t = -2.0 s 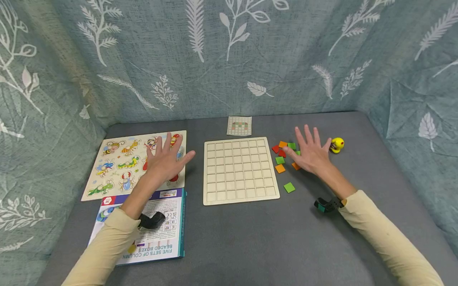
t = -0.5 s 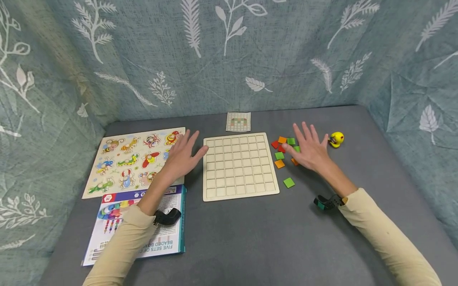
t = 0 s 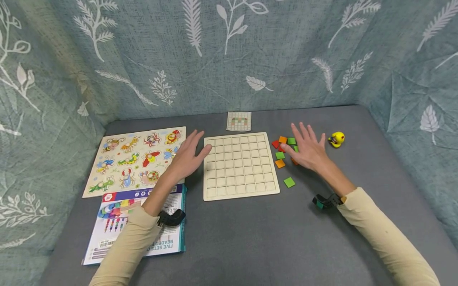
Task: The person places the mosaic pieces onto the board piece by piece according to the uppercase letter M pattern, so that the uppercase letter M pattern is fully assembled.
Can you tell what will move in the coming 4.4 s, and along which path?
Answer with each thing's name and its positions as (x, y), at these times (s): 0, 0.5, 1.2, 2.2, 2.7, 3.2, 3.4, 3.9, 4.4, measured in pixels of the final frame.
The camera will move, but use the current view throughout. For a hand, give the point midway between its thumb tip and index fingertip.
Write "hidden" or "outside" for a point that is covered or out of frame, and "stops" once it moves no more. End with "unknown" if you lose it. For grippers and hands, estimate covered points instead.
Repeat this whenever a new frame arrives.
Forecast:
left hand: (199, 138) (205, 140) (210, 147) (208, 156) (208, 159) (210, 163) (210, 164) unknown

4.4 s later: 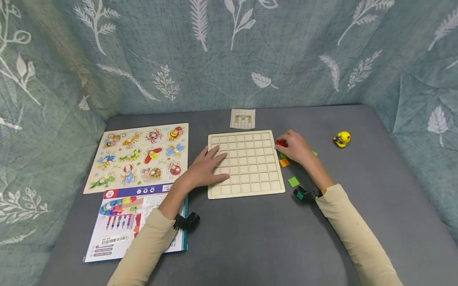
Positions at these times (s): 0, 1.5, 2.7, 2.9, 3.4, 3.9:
red quarter-circle mosaic tile: (279, 142) (279, 144) (279, 140) (274, 137) (269, 137) (263, 139)
right hand: (266, 144) (267, 149) (266, 141) (262, 139) (254, 138) (249, 140)

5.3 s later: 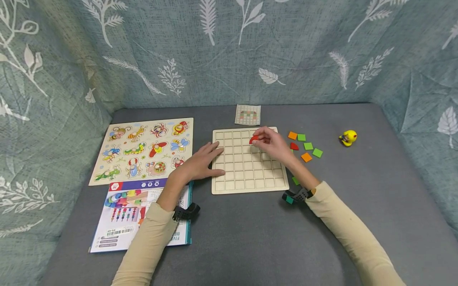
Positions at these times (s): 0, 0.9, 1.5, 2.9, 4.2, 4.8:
red quarter-circle mosaic tile: (253, 139) (228, 149) stops
green square mosaic tile: (301, 137) (301, 137) (301, 137) (301, 137) (302, 133) (272, 140)
right hand: (243, 140) (218, 147) (220, 152) (289, 138) (291, 135) (261, 142)

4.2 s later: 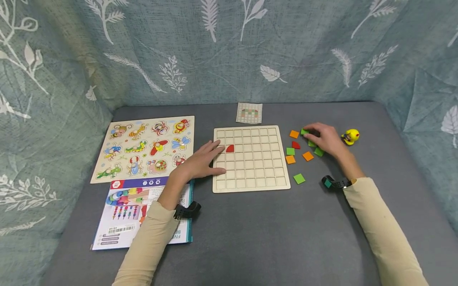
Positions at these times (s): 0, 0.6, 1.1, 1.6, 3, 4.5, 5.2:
green square mosaic tile: (304, 132) (273, 139) (250, 146) (243, 145) (239, 148) stops
right hand: (293, 133) (263, 140) (241, 146) (233, 147) (228, 150) (281, 136) (282, 137)

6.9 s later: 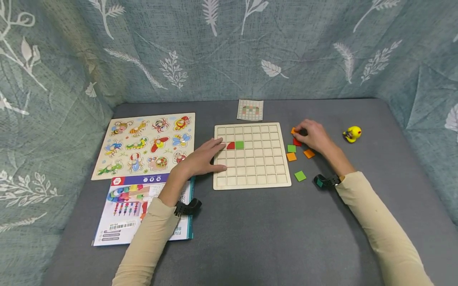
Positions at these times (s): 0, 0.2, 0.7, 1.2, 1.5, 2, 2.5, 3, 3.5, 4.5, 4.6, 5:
orange square mosaic tile: (294, 131) (294, 131) (294, 131) (294, 131) (294, 131) (294, 131) (295, 131) (295, 130) (294, 129) (250, 145) stops
right hand: (284, 134) (284, 134) (284, 134) (284, 134) (284, 134) (284, 133) (285, 133) (285, 133) (283, 132) (239, 146) stops

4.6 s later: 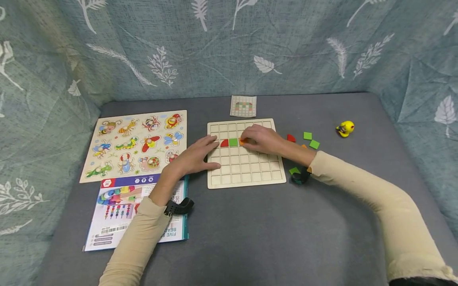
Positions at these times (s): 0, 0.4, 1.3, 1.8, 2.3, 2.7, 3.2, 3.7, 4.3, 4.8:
right hand: (233, 144) (232, 144) (242, 150) (280, 140) (288, 138) (291, 138) (292, 137) stops

